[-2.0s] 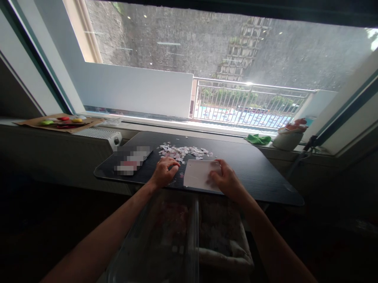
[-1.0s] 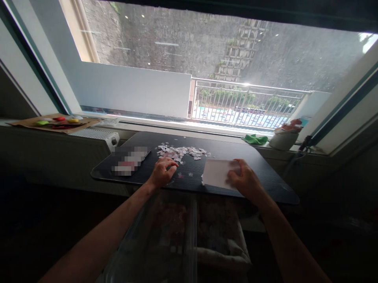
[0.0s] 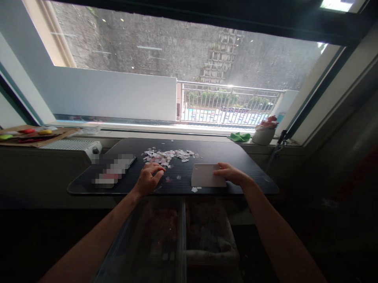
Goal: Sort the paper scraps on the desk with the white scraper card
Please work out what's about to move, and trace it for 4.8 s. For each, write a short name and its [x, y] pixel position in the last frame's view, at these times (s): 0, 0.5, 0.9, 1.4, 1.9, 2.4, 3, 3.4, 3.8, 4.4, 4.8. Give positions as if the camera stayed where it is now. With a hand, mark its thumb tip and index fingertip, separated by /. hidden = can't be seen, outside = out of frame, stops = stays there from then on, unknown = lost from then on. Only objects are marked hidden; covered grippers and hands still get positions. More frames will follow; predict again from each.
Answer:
white scraper card: [207, 175] [211, 179] [215, 180] [203, 170] [186, 169] [189, 175] [186, 181] [183, 178] [180, 178] [177, 179] [177, 177]
left hand: [162, 171]/[165, 173] [162, 170]/[165, 173] [163, 171]/[165, 173] [161, 169]/[165, 172] [157, 166]/[162, 166] [160, 165]/[161, 164] [151, 175]/[155, 174] stops
right hand: [213, 174]/[213, 170] [217, 177]/[217, 172] [220, 178]/[222, 174] [212, 168]/[213, 164] [193, 168]/[195, 163] [195, 174]/[195, 168] [193, 179]/[193, 174] [190, 177]/[191, 171] [188, 176]/[189, 170] [185, 177]/[186, 171] [184, 176]/[185, 170]

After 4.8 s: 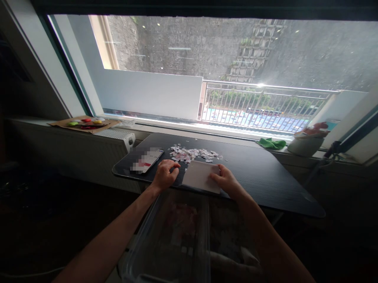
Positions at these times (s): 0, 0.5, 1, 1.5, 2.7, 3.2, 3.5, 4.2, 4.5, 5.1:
white scraper card: [200, 176] [210, 164] [237, 175] [245, 187] [210, 166] [204, 169] [200, 169] [196, 175] [200, 176] [210, 162]
paper scraps: [193, 153] [193, 153] [193, 153] [193, 153] [193, 153] [193, 153] [193, 153] [193, 153] [193, 153] [185, 155]
right hand: [207, 176]/[209, 170] [218, 166]/[220, 159] [247, 176]/[248, 169] [253, 186]/[254, 181] [219, 166]/[220, 162] [212, 168]/[213, 164] [209, 168]/[209, 164] [204, 173]/[204, 169] [210, 173]/[210, 167] [218, 161]/[217, 154]

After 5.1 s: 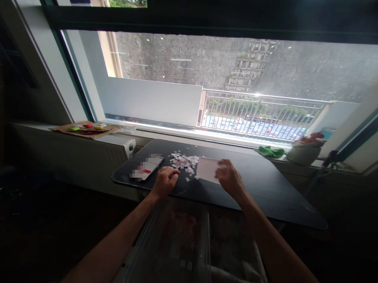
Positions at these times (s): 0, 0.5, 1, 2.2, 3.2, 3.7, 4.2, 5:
white scraper card: [210, 170] [211, 171] [215, 174] [213, 169] [223, 179] [234, 182] [233, 181] [238, 187]
right hand: [218, 169]/[217, 162] [219, 170]/[218, 162] [224, 173]/[222, 166] [222, 168]/[220, 162] [231, 178]/[229, 169] [242, 180]/[240, 177] [240, 180]/[240, 176] [243, 188]/[244, 182]

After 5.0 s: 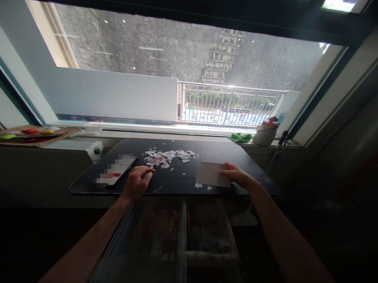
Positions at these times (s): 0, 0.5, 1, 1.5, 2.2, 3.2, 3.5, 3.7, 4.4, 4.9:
white scraper card: [213, 175] [201, 166] [205, 177] [213, 179] [202, 180] [181, 174] [181, 180] [185, 178] [174, 154] [173, 154]
paper scraps: [167, 157] [167, 157] [167, 157] [167, 157] [167, 157] [167, 157] [167, 157] [167, 157] [157, 159] [161, 162]
right hand: [217, 174]/[218, 169] [208, 166]/[210, 161] [211, 176]/[212, 170] [220, 178]/[222, 174] [209, 178]/[210, 172] [188, 172]/[188, 167] [189, 177]/[189, 172] [191, 177]/[192, 171] [182, 154]/[182, 150] [181, 154]/[180, 150]

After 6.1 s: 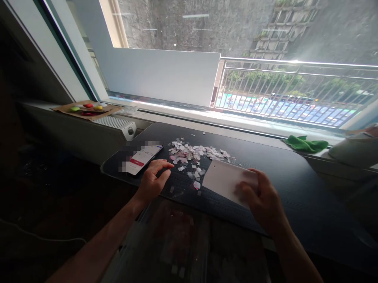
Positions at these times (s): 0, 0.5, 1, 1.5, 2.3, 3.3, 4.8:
white scraper card: [229, 183] [237, 185] [254, 193] [236, 187] [255, 206] [228, 198] [215, 177]
left hand: [168, 170]/[172, 168] [167, 170]/[171, 167] [167, 171]/[170, 166] [166, 169]/[169, 165] [166, 168]/[168, 164] [165, 198]/[172, 190] [168, 194]/[175, 187]
right hand: [239, 180]/[240, 171] [249, 185]/[251, 177] [265, 189]/[266, 182] [245, 184]/[248, 184] [262, 199]/[264, 197] [239, 194]/[240, 190] [224, 176]/[227, 172]

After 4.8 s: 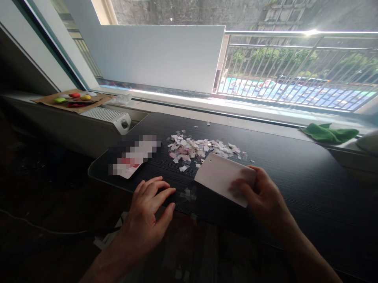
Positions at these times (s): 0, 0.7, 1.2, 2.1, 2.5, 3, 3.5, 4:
white scraper card: [224, 178] [222, 196] [223, 191] [200, 188] [207, 204] [211, 221] [217, 230] [229, 226]
left hand: [169, 201]/[176, 192] [172, 209]/[180, 195] [173, 210]/[182, 197] [161, 204]/[165, 190] [162, 207]/[168, 194] [164, 213]/[175, 201] [161, 220]/[179, 207] [159, 221]/[176, 209]
right hand: [237, 179]/[239, 172] [236, 192]/[235, 186] [238, 189]/[238, 181] [215, 191]/[214, 185] [223, 206]/[219, 206] [234, 236]/[227, 232] [241, 249]/[235, 245] [248, 239]/[242, 242]

